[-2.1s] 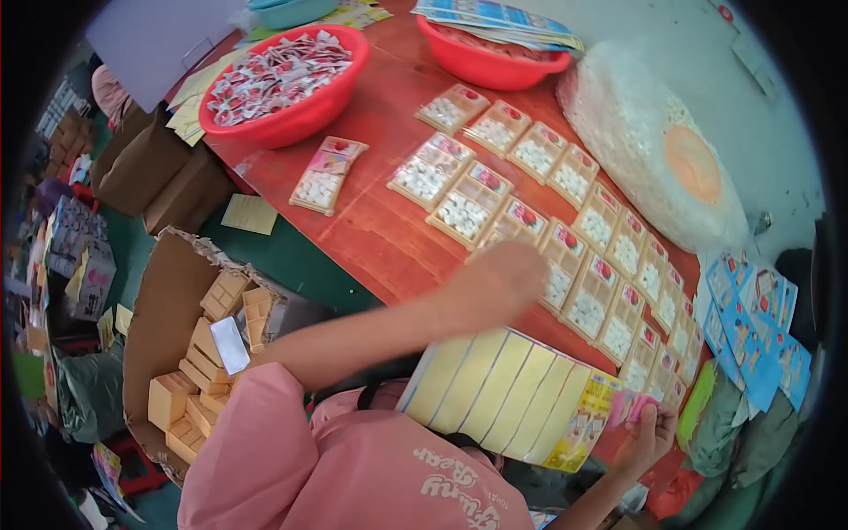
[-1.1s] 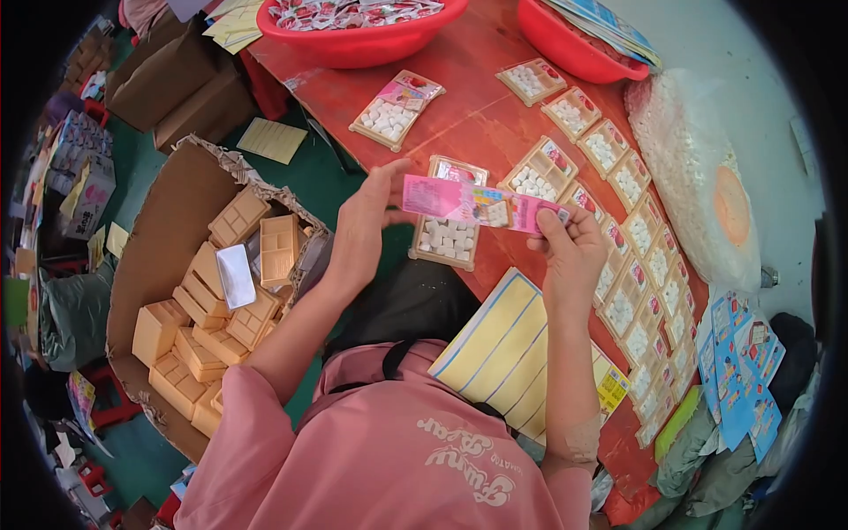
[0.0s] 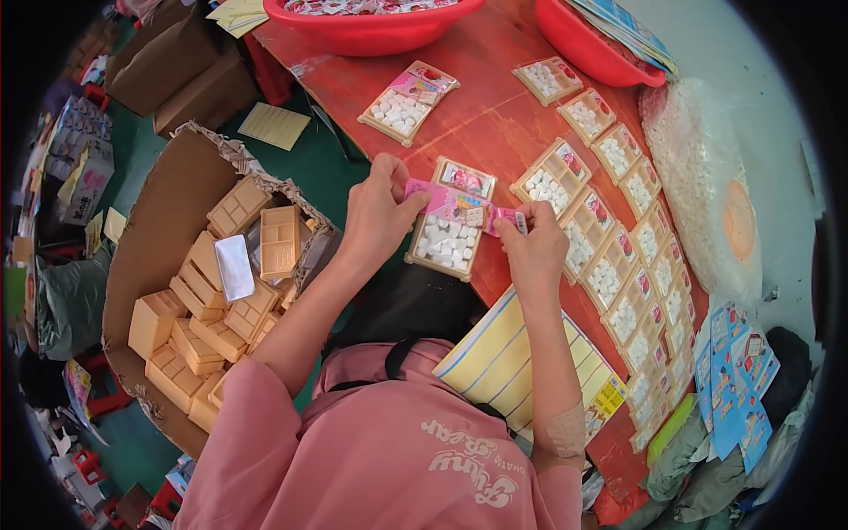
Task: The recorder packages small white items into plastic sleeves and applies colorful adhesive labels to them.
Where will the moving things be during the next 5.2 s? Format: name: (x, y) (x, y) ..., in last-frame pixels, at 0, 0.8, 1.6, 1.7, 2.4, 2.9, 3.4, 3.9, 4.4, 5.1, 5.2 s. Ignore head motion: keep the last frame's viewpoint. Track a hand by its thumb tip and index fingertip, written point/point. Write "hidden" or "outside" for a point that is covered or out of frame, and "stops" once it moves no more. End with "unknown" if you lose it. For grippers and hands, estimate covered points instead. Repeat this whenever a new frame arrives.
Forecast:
beige tray of white candies: (450, 220) (427, 241) (411, 234) (411, 236) (402, 223) (402, 159) (412, 99) stops
pink adhesive label: (462, 208) (441, 239) (423, 219) (420, 220) (415, 207) (408, 137) (421, 88) stops
yellow label backing sheet: (522, 367) (522, 367) (522, 367) (522, 367) (522, 367) (522, 367) (522, 367) (522, 367) (507, 363) stops
left hand: (420, 194)/(402, 182) (412, 227)/(411, 227) (404, 219)/(423, 227) (412, 222)/(428, 233) (389, 205)/(439, 225) (388, 117)/(406, 131) (410, 62)/(389, 79) (591, 363)/(598, 350) (595, 364)/(587, 361) (597, 373)/(595, 370) (596, 369)/(593, 361)
right hand: (503, 220)/(521, 216) (473, 239)/(488, 232) (446, 219)/(451, 225) (442, 223)/(450, 225) (439, 219)/(459, 221) (502, 197)/(504, 206) (527, 313)/(532, 314) (528, 379)/(538, 378) (595, 388)/(599, 384) (595, 388)/(596, 389) (594, 398)/(593, 398)

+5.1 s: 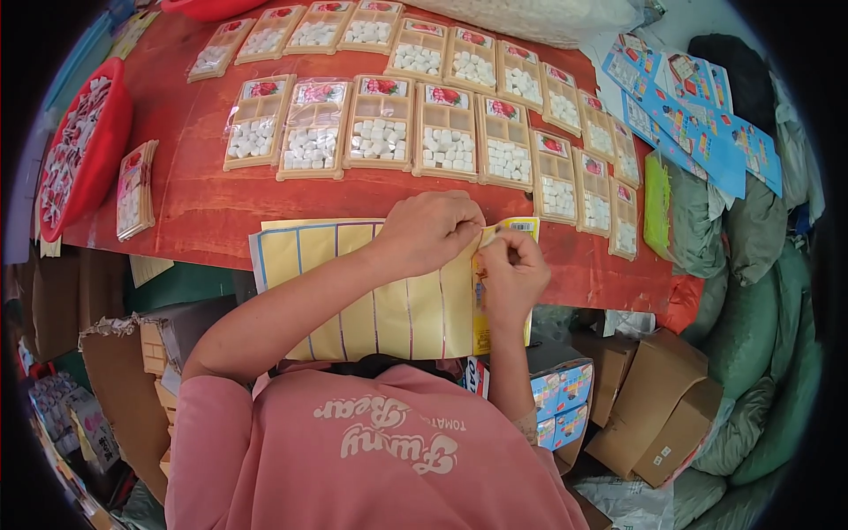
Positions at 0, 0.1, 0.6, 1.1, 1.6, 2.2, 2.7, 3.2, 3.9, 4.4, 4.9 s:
beige tray of white candies: (258, 122) (258, 122) (258, 122) (258, 122) (248, 143) (222, 182) (214, 182) (209, 184) (233, 174) (227, 177) (175, 238)
yellow adhesive label: (485, 285) (486, 287) (493, 291) (601, 249) (385, 152) (282, 186) (322, 175) (326, 169) (329, 164) (333, 152) (178, 194)
left hand: (472, 228)/(471, 225) (469, 224)/(463, 218) (475, 235)/(459, 225) (438, 204)/(436, 181) (282, 177)/(249, 132) (257, 226)/(228, 187) (243, 203)/(212, 174) (220, 185)/(179, 165) (239, 159)/(184, 142) (256, 175)/(202, 178) (135, 243)/(155, 209)
right hand: (493, 241)/(496, 241) (507, 251)/(506, 251) (533, 251)/(533, 244) (630, 242)/(629, 240) (464, 109)/(471, 107) (347, 107)/(355, 101) (393, 113)/(401, 109) (397, 110)/(405, 107) (407, 108)/(414, 108) (413, 99)/(419, 98) (255, 88)/(263, 86)

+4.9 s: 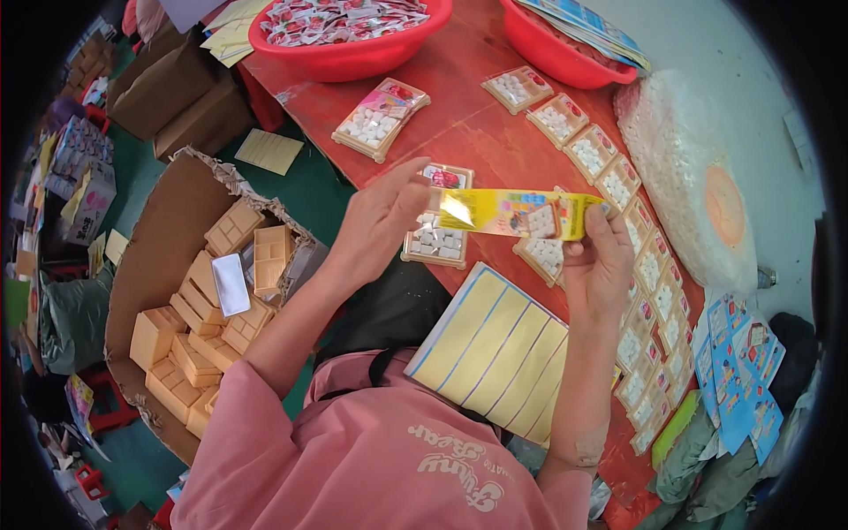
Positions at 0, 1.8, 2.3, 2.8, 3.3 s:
beige tray of white candies: (440, 216) (401, 249) (390, 239) (363, 241) (362, 237)
yellow adhesive label: (514, 213) (410, 237) (397, 218) (380, 222) (379, 220)
left hand: (422, 186)/(424, 166) (374, 226)/(380, 232) (363, 224)/(387, 224) (356, 219)/(394, 216) (353, 207)/(402, 225)
right hand: (597, 206)/(597, 207) (448, 224)/(460, 226) (420, 209)/(421, 214) (394, 228)/(401, 230) (398, 232)/(416, 224)

